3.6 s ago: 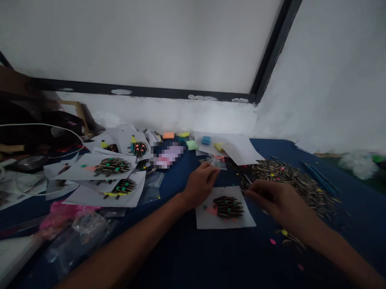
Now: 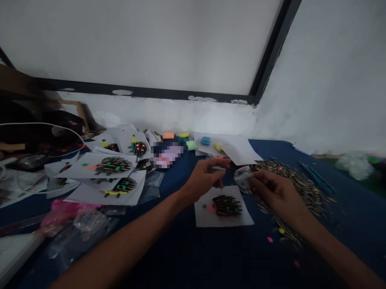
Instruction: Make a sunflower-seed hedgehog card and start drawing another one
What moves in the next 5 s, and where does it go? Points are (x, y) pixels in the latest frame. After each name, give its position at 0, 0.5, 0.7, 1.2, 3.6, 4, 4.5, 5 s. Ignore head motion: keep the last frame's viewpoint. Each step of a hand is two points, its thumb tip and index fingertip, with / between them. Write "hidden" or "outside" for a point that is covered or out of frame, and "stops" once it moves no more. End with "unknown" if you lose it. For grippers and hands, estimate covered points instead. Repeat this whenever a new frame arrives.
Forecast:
sunflower-seed hedgehog card: (224, 206) (224, 206) (224, 206) (224, 206) (232, 177) (229, 177) (221, 173) (198, 168)
small clear plastic bag: (243, 177) (248, 177) (250, 180) (247, 183) hidden hidden hidden hidden
left hand: (227, 174)/(232, 166) (202, 191)/(203, 189) (201, 190)/(203, 190) (202, 189)/(208, 190) (208, 176)/(211, 180) (208, 181)/(213, 180) (216, 177)/(223, 168) (215, 181)/(220, 172)
right hand: (248, 179)/(249, 185) (257, 176)/(252, 179) (259, 179)/(254, 181) (262, 181)/(257, 183) (246, 185)/(250, 188) (243, 186)/(249, 188) (235, 181)/(238, 183) (214, 175)/(218, 178)

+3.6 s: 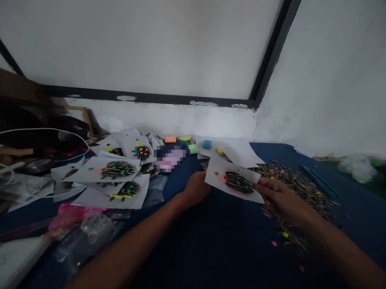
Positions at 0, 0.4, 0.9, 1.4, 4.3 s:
sunflower-seed hedgehog card: (234, 181) (231, 180) (223, 176) (201, 172) (183, 163)
left hand: (210, 179)/(213, 183) (210, 184)/(215, 183) (219, 180)/(225, 172) (217, 184)/(223, 176) unknown
right hand: (248, 188)/(252, 191) (246, 189)/(251, 191) (238, 184)/(241, 186) (217, 179)/(221, 181) (198, 170)/(207, 173)

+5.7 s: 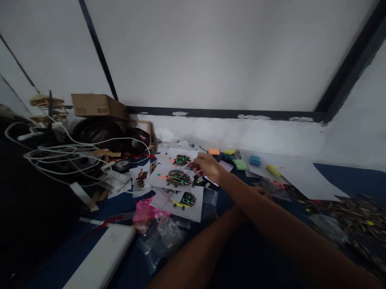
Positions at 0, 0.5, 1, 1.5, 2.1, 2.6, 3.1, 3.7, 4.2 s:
blank white paper card: (311, 181) (311, 181) (311, 181) (313, 183) (294, 196) (296, 249) (292, 261) (295, 263) (301, 258)

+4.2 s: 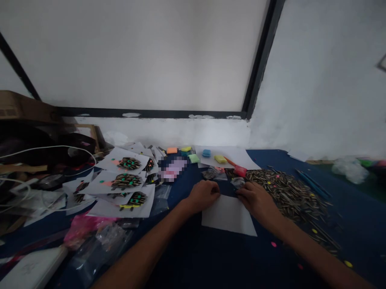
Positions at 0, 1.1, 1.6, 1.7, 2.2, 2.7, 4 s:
blank white paper card: (228, 215) (230, 212) (230, 212) (230, 212) (230, 212) (230, 212) (224, 222)

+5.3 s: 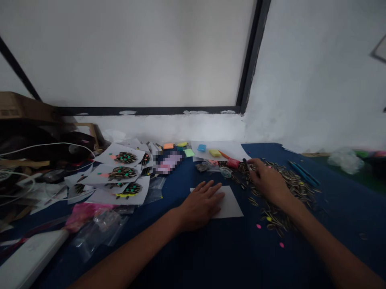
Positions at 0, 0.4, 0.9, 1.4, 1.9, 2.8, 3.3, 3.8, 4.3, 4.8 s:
blank white paper card: (220, 202) (218, 205) (218, 205) (218, 205) (218, 205) (218, 205) (218, 205) (217, 206) (217, 213) (220, 211)
black and silver pen: (248, 170) (240, 170) (234, 196) (229, 187) (223, 194) (233, 208) (232, 207) (234, 207) (235, 193) (238, 179)
left hand: (220, 208)/(225, 195) (221, 217)/(224, 198) (220, 217)/(219, 194) (222, 217)/(218, 193) (222, 216)/(215, 191) (208, 200)/(200, 182) (218, 195)/(215, 181) (223, 189)/(222, 178) (215, 188)/(218, 181) (218, 203)/(219, 192)
right hand: (250, 171)/(246, 166) (236, 172)/(230, 167) (225, 183)/(222, 178) (226, 183)/(229, 177) (221, 202)/(217, 204) (230, 199)/(227, 197) (232, 198)/(227, 198) (232, 198)/(227, 198) (240, 183)/(233, 180) (228, 182)/(223, 188)

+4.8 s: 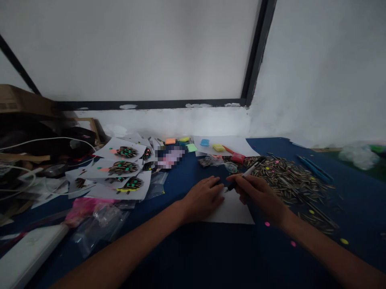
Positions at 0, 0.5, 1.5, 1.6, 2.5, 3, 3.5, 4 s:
blank white paper card: (227, 207) (224, 204) (213, 201) stops
black and silver pen: (246, 173) (242, 178) (231, 182) (226, 179) (224, 182) (225, 182) (225, 182) (228, 187)
left hand: (224, 199)/(225, 187) (215, 189)/(222, 186) (211, 189)/(211, 187) (210, 188)/(210, 188) (209, 184)/(212, 185) (214, 183)/(215, 169) (217, 185)/(217, 172) (217, 186)/(216, 172)
right hand: (235, 176)/(229, 183) (232, 180)/(231, 183) (213, 189)/(218, 195) (209, 187)/(214, 194) (209, 190)/(212, 196) (210, 190)/(213, 196) (209, 190)/(215, 197) (210, 196)/(215, 201)

